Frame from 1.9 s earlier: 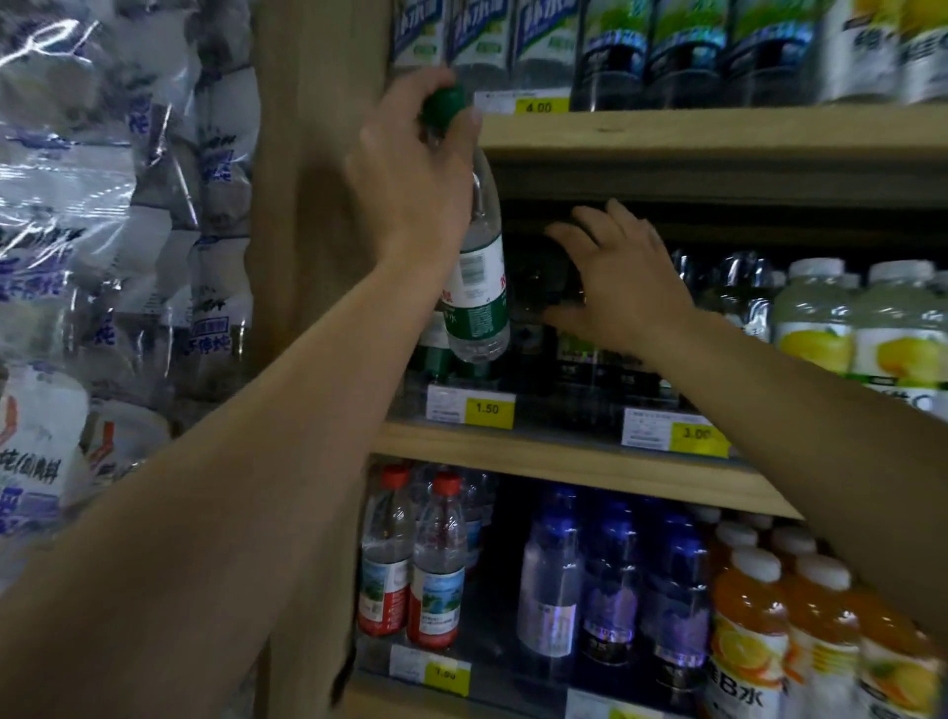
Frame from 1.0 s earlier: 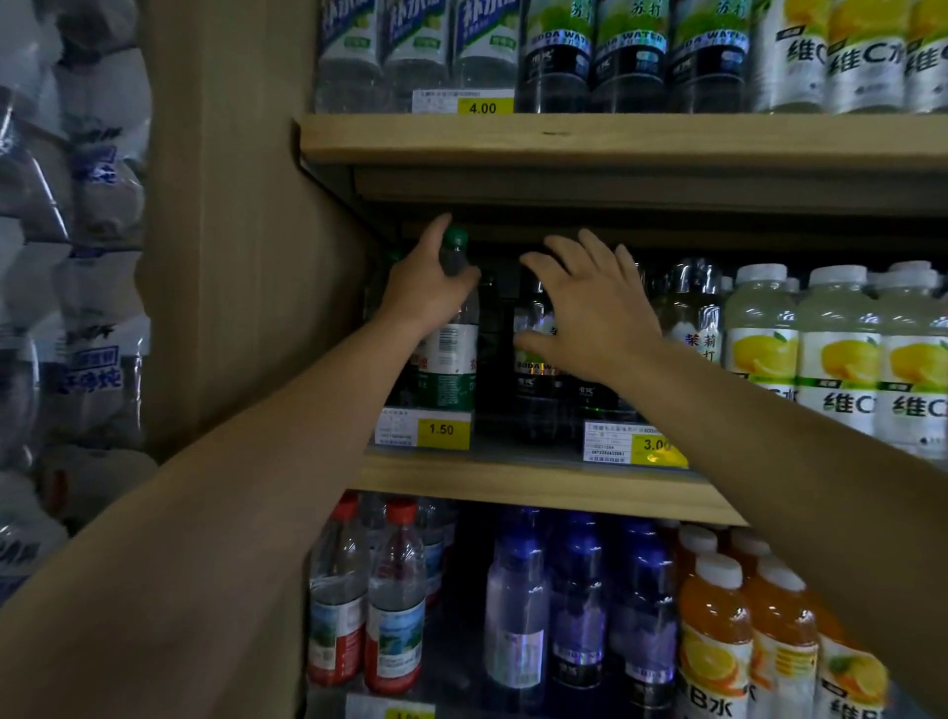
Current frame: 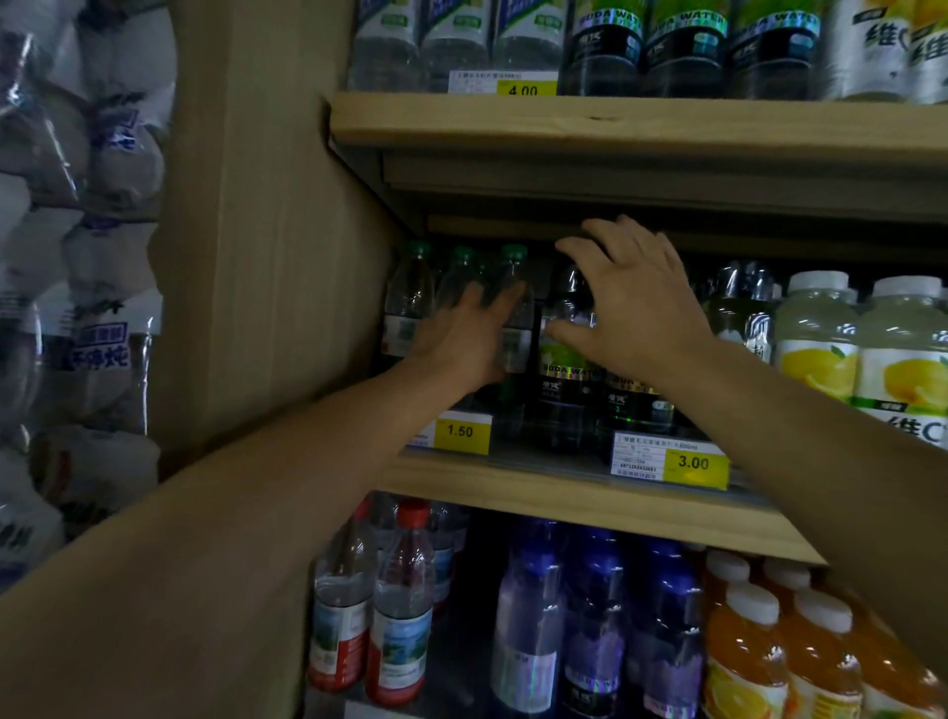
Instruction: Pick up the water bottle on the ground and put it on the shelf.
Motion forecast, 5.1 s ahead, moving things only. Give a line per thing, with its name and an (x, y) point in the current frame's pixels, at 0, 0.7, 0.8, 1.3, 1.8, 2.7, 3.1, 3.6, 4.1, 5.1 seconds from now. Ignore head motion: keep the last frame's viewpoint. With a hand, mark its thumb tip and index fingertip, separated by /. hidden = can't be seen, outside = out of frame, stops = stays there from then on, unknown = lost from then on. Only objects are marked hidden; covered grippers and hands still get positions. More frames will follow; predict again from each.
left hand: (501, 379)/(519, 281) (486, 370)/(526, 312) (484, 369)/(522, 313) (514, 401)/(496, 338) outside unknown
right hand: (548, 324)/(563, 236) (570, 325)/(588, 242) (572, 329)/(590, 246) (571, 450)/(612, 364) outside unknown

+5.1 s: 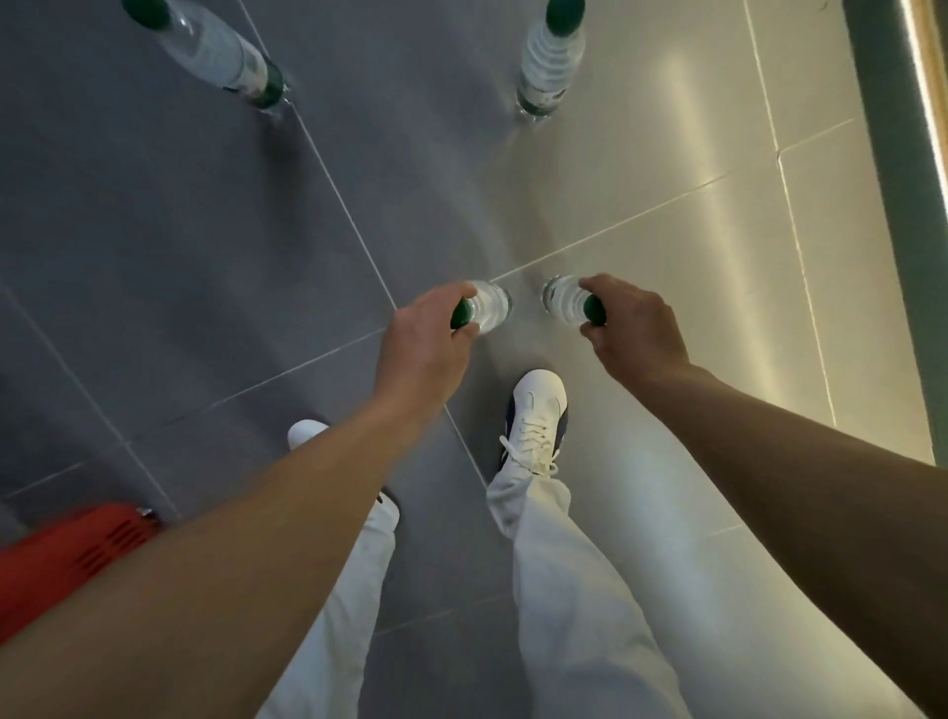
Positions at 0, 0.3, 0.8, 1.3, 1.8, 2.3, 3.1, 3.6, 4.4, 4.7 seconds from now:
green-capped clear water bottle: (483, 307) (398, 360) outside hidden hidden hidden hidden hidden hidden hidden
green-capped clear water bottle: (572, 301) (537, 358) hidden hidden hidden hidden hidden hidden hidden hidden
left hand: (463, 324)/(466, 288) (361, 402)/(353, 348) unknown
right hand: (585, 327)/(584, 281) (565, 383)/(545, 323) unknown

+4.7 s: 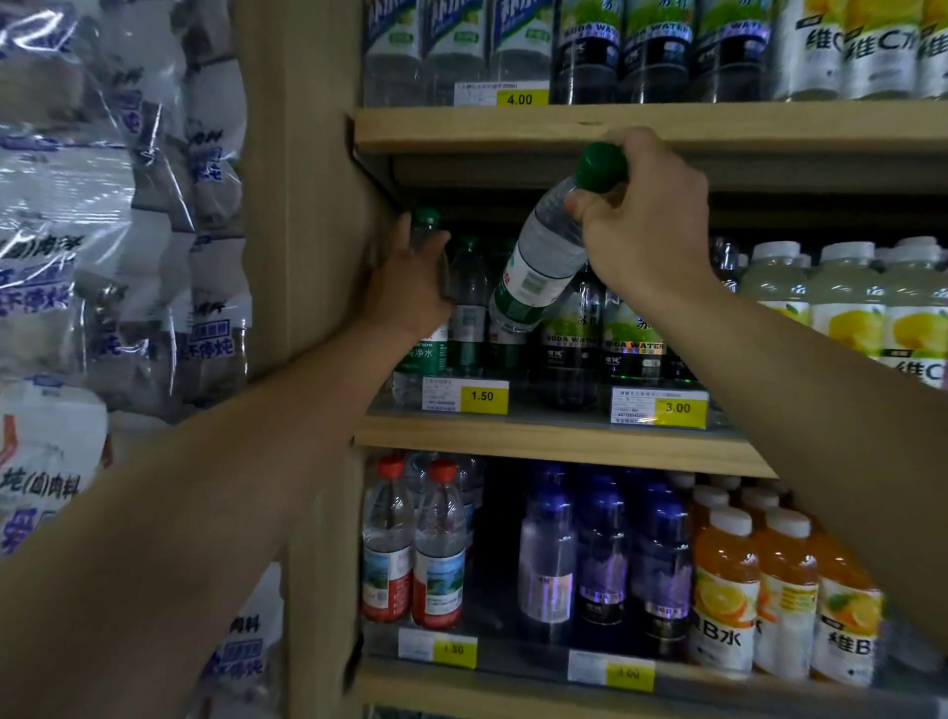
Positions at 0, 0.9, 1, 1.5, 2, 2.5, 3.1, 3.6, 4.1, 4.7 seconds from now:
green-capped clear water bottle: (548, 248) (530, 262) (529, 266) (500, 288) (471, 302) (484, 294) (467, 299) (464, 299) (446, 322) hidden
left hand: (451, 306)/(444, 234) (425, 326)/(443, 284) (424, 328)/(441, 285) (421, 306)/(439, 263) (425, 320)/(435, 266) (449, 331)/(429, 263) (449, 353)/(428, 287) (450, 361)/(425, 301) (547, 588)/(515, 502) unknown
right hand: (566, 194)/(590, 145) (549, 210)/(571, 172) (550, 215)/(572, 174) (507, 216)/(529, 181) (462, 226)/(479, 200) (455, 339)/(504, 240) (458, 353)/(480, 256) (461, 359)/(476, 268) (599, 601)/(634, 506) unknown

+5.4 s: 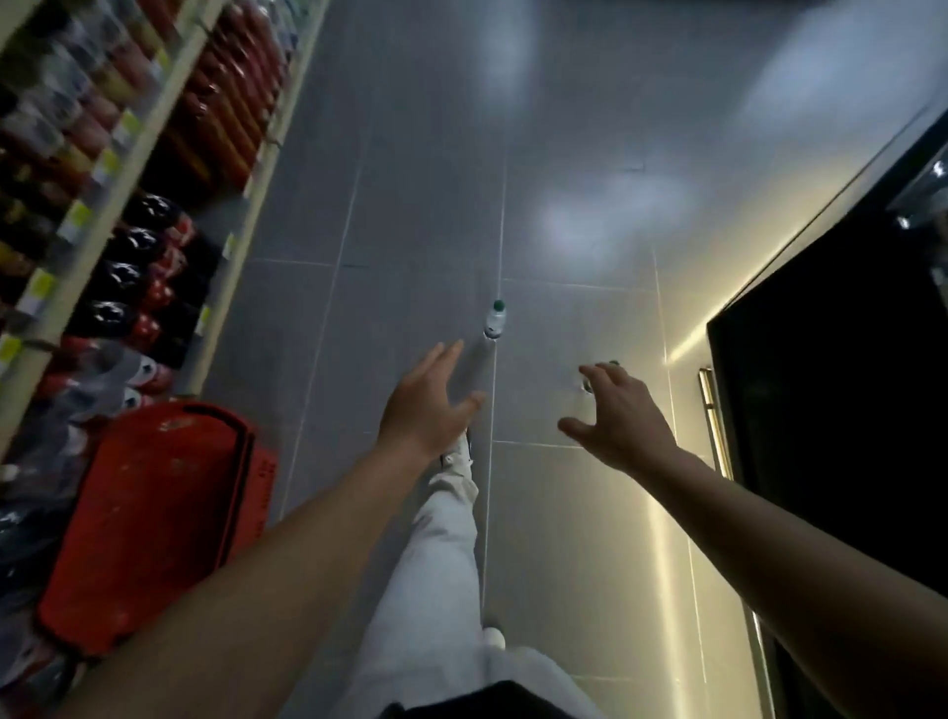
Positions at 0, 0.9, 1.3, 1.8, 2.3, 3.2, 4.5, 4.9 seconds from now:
green-capped clear water bottle: (495, 320) (495, 320) (495, 320) (528, 343) (567, 361) (474, 330) outside hidden
green-capped clear water bottle: (597, 378) (597, 378) (597, 378) (597, 378) (599, 371) (529, 292) outside hidden
left hand: (480, 390)/(457, 334) (512, 302)/(507, 282) (505, 315)/(506, 301) (535, 330)/(537, 323) (571, 348)/(575, 341) (486, 309)/(476, 295) unknown
right hand: (558, 421)/(583, 364) (559, 335)/(575, 321) (550, 352)/(560, 341) (576, 351)/(586, 340) (606, 374)/(609, 362) (543, 285)/(534, 267) unknown

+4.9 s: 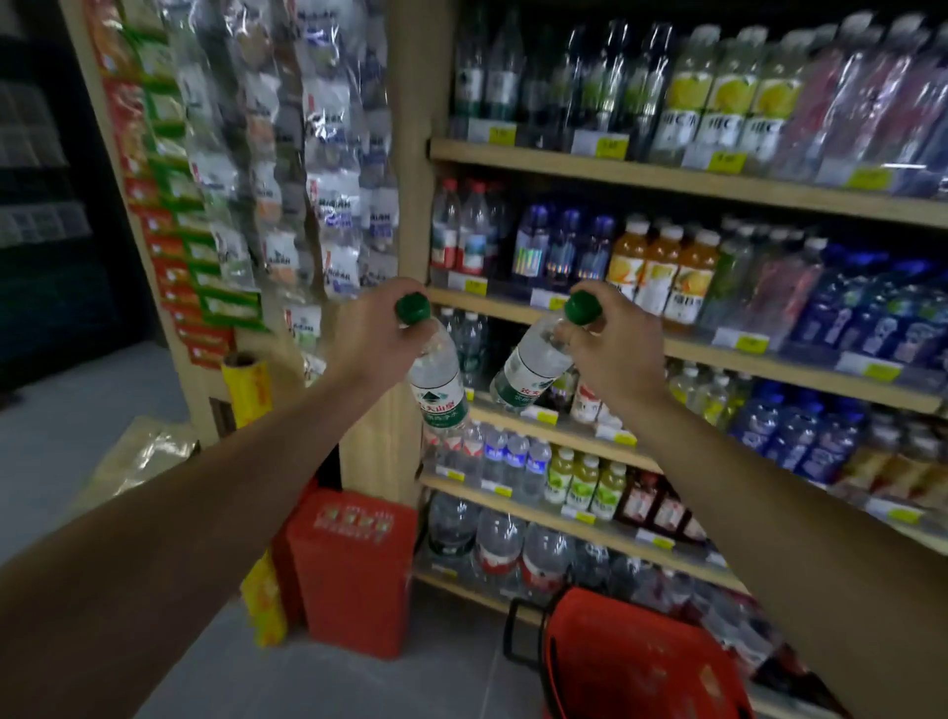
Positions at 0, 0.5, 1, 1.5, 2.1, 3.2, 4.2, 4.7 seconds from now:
green-capped clear water bottle: (434, 371) (451, 145) (446, 38) (450, 34) (450, 60) (456, 67) (515, 39) (528, 83)
green-capped clear water bottle: (538, 357) (561, 128) (542, 32) (530, 73) (533, 87) (538, 74) hidden hidden
left hand: (432, 308)/(428, 291) (435, 89)/(437, 68) outside outside outside outside outside (547, 23)/outside
right hand: (558, 314)/(573, 282) (583, 97)/(597, 62) (555, 4)/outside (532, 20)/outside (519, 58)/outside (533, 101)/(528, 49) (552, 76)/(575, 10) (567, 92)/(596, 30)

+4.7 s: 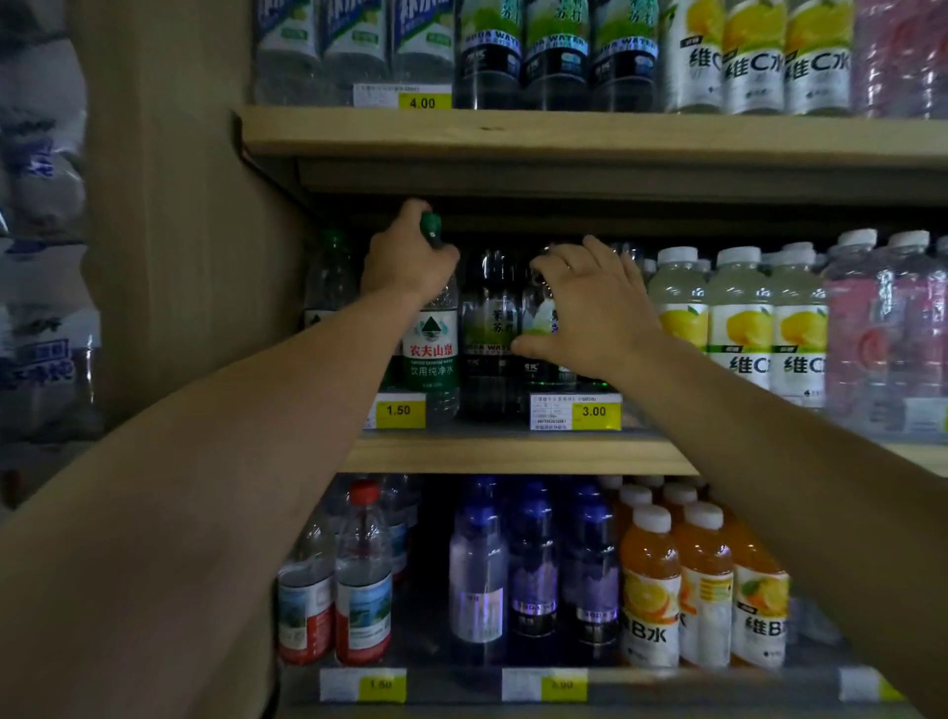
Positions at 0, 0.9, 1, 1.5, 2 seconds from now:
left hand: (451, 246)/(431, 209) (431, 382)/(458, 284) (433, 381)/(459, 284) (434, 377)/(437, 265) (424, 371)/(424, 273)
right hand: (510, 340)/(536, 252) (490, 336)/(512, 253) (482, 334)/(504, 252) (479, 331)/(502, 251) (485, 347)/(505, 266)

